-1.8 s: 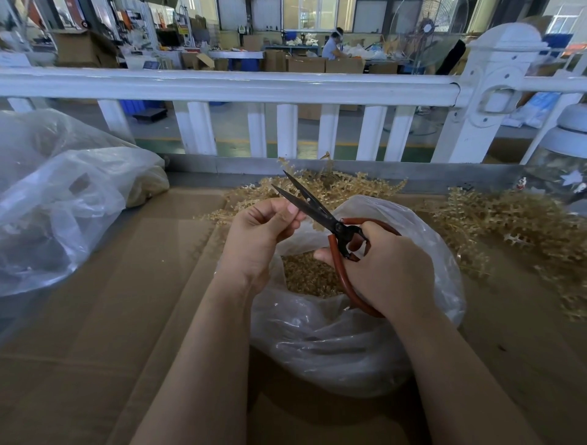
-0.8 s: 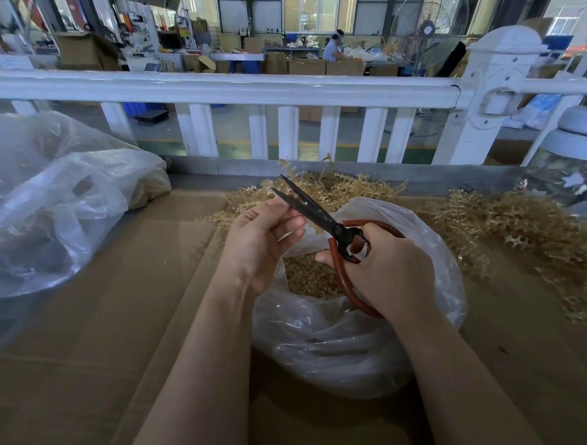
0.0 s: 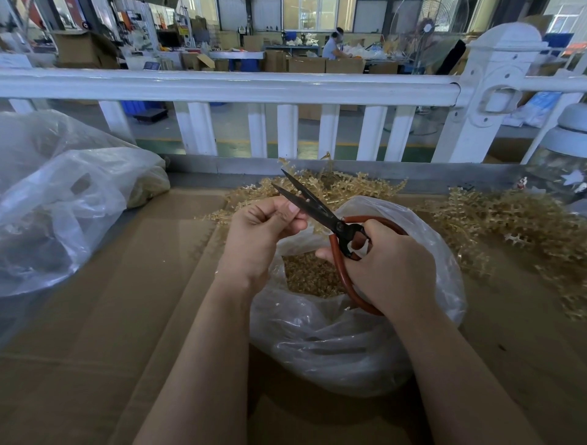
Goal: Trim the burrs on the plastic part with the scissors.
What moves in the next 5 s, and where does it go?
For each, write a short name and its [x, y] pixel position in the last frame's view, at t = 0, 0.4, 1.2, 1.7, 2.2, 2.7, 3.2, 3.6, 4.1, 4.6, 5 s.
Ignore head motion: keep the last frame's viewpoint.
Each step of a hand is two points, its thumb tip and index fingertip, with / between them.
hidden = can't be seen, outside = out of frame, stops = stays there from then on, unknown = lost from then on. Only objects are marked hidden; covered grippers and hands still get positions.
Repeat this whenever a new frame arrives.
red-handled scissors: [343, 231] [344, 233] [343, 236] [340, 236] [341, 236] [340, 236] [340, 235] [341, 234] [348, 230] [370, 213] [376, 207]
golden plastic sprig: [308, 212] [312, 217] [308, 222] [307, 225] [310, 227] [314, 228] [313, 228] [315, 228] [314, 230] [312, 229] [321, 231]
left hand: [296, 207]/[305, 213] [298, 213]/[307, 220] [290, 204]/[299, 207] [284, 209]/[292, 206] [296, 216]/[303, 212] [298, 219]/[311, 214] [305, 218]/[314, 216] [301, 216]/[313, 212] [286, 212]/[293, 207] [272, 209]/[279, 204] [283, 212]/[300, 212]
right hand: [321, 245]/[354, 251] [320, 247]/[351, 247] [320, 252]/[346, 249] [318, 254]/[345, 248] [317, 253]/[345, 244] [315, 254]/[342, 247] [314, 254]/[344, 251] [316, 248]/[343, 245] [321, 243]/[345, 249] [343, 226]/[346, 225] [344, 225]/[343, 228]

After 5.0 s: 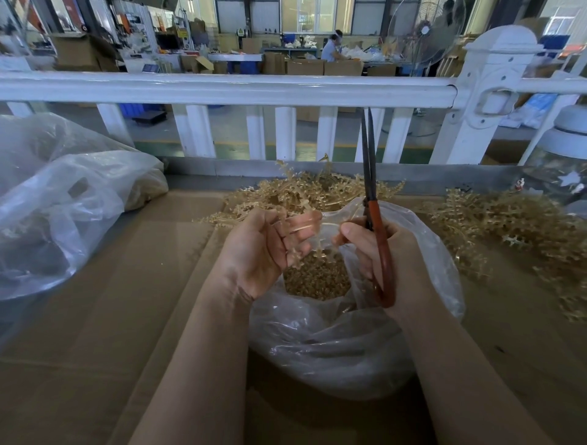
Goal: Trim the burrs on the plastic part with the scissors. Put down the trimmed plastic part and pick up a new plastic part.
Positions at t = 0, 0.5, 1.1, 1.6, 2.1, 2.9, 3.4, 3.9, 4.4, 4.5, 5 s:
red-handled scissors: [373, 209] [371, 210] [380, 209] [375, 211] [356, 220] [346, 233] [346, 234] [350, 230] [355, 216] [359, 214] [400, 204]
golden plastic sprig: [317, 234] [316, 235] [313, 227] [187, 223] [177, 233] [184, 251] stops
golden plastic sprig: hidden hidden hidden hidden hidden [242, 209] [223, 197] [224, 184] [307, 210] [307, 213] [240, 187]
golden plastic sprig: hidden hidden hidden hidden hidden hidden hidden hidden [332, 215] [332, 221] [335, 231]
left hand: [280, 214]/[297, 215] [331, 249]/[328, 233] [317, 233]/[321, 232] [190, 225]/[181, 218] [215, 239]/[195, 232] [249, 233]/[240, 226] [206, 201]/[201, 183] [228, 186]/[238, 194] [315, 213]/[310, 218] [312, 212]/[311, 226] [243, 186]/[249, 186]
right hand: [342, 227]/[341, 230] [337, 230]/[340, 228] [349, 230]/[340, 225] [355, 223]/[354, 222] [345, 225]/[350, 233] [335, 235]/[342, 235] [336, 235]/[346, 233] [339, 232]/[345, 235] [330, 230]/[337, 233] [335, 231]/[338, 234] [365, 228]/[367, 226]

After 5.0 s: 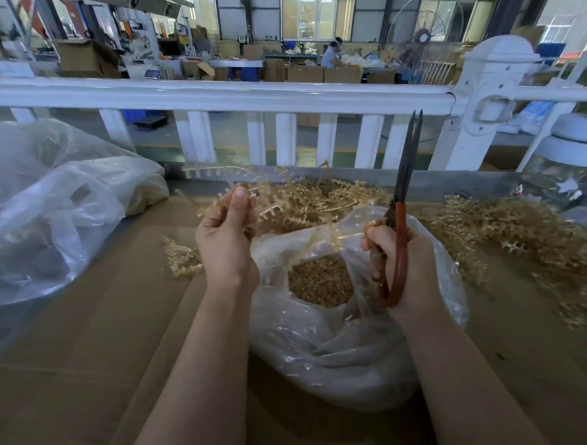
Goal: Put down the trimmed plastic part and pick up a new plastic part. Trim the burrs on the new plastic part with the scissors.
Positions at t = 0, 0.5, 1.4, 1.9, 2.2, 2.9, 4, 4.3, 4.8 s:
red-handled scissors: [398, 211] [419, 211] [357, 218] [364, 216] [357, 220] [356, 217] [338, 238] stops
golden plastic sprig: [240, 193] [264, 193] [318, 207] [309, 212] [306, 213] [291, 211] [276, 203] stops
golden plastic sprig: [334, 237] [378, 222] hidden hidden hidden hidden hidden hidden hidden
left hand: [243, 192]/[249, 192] [272, 198]/[278, 195] [315, 223]/[323, 233] [335, 243]/[334, 239] [331, 241]/[333, 237] [316, 222]/[314, 236] [297, 211]/[294, 220] stops
right hand: [364, 234]/[366, 232] [398, 218]/[399, 217] [331, 224]/[332, 237] [332, 229]/[332, 237] [327, 235]/[329, 232] [328, 230]/[329, 241] [311, 252]/[338, 248] [310, 250]/[343, 257] [311, 253]/[346, 263]

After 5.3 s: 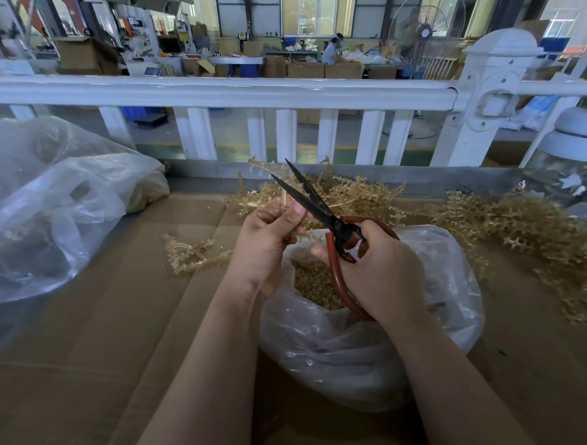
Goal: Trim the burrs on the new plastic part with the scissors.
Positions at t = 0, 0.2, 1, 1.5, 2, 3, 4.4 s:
golden plastic sprig: [283, 198] [286, 199] [286, 199] [288, 202] [275, 208] [275, 231] [280, 237]
left hand: [305, 209]/[303, 218] [311, 212]/[314, 220] [307, 215]/[306, 213] [313, 220]/[311, 222] [279, 203]/[298, 195] [285, 215]/[281, 220] [296, 221]/[294, 220]
right hand: [316, 245]/[347, 249] [316, 244]/[345, 245] [318, 246]/[345, 248] [315, 245]/[339, 241] [312, 251]/[345, 255] [311, 256]/[345, 259] [311, 256]/[342, 255]

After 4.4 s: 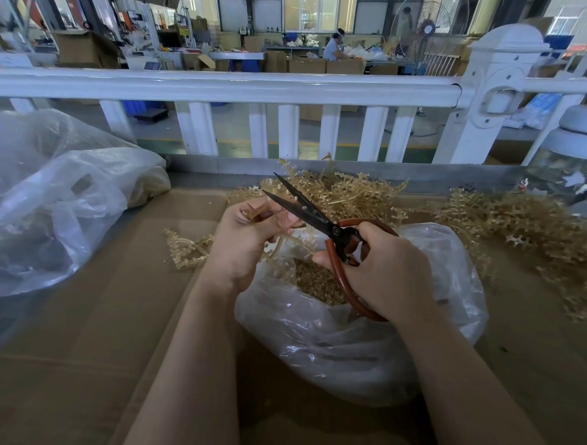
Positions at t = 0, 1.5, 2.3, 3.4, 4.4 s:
golden plastic sprig: [283, 232] [291, 237] [293, 237] [296, 238] [302, 238]
left hand: [301, 216]/[298, 215] [294, 209]/[301, 208] [300, 211]/[309, 208] [303, 213]/[310, 213] [304, 221]/[313, 220]
right hand: [315, 252]/[346, 251] [317, 252]/[353, 261] [335, 241]/[357, 258] [333, 240]/[359, 249] [332, 243]/[360, 258]

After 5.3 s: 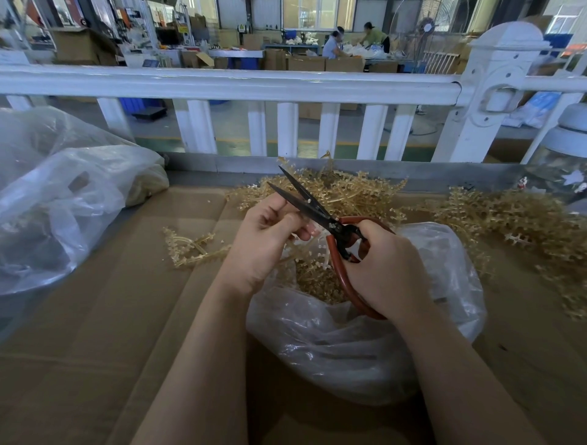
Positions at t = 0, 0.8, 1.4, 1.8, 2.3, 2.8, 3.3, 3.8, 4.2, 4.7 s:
red-handled scissors: [341, 232] [342, 229] [342, 229] [344, 229] [343, 230] [341, 231] [345, 228] [350, 224] [391, 202] [382, 203]
golden plastic sprig: [299, 238] [297, 232] [297, 231] [298, 231] [298, 231] [299, 236] [295, 231] [319, 227] [337, 216] [334, 217]
left hand: [303, 217]/[316, 213] [306, 214]/[323, 208] [307, 212]/[320, 207] [307, 213]/[321, 209] [307, 214]/[318, 211] [297, 218]/[310, 212] [294, 211]/[301, 213] [317, 212]/[319, 215] [326, 228]/[324, 218] [343, 250]/[344, 244]
right hand: [330, 240]/[349, 250] [331, 236]/[351, 246] [330, 236]/[344, 243] [332, 234]/[347, 243] [332, 236]/[351, 251] [333, 239]/[360, 259] [333, 234]/[358, 257] [327, 235]/[335, 246] [356, 215]/[359, 232] [351, 216]/[357, 236]

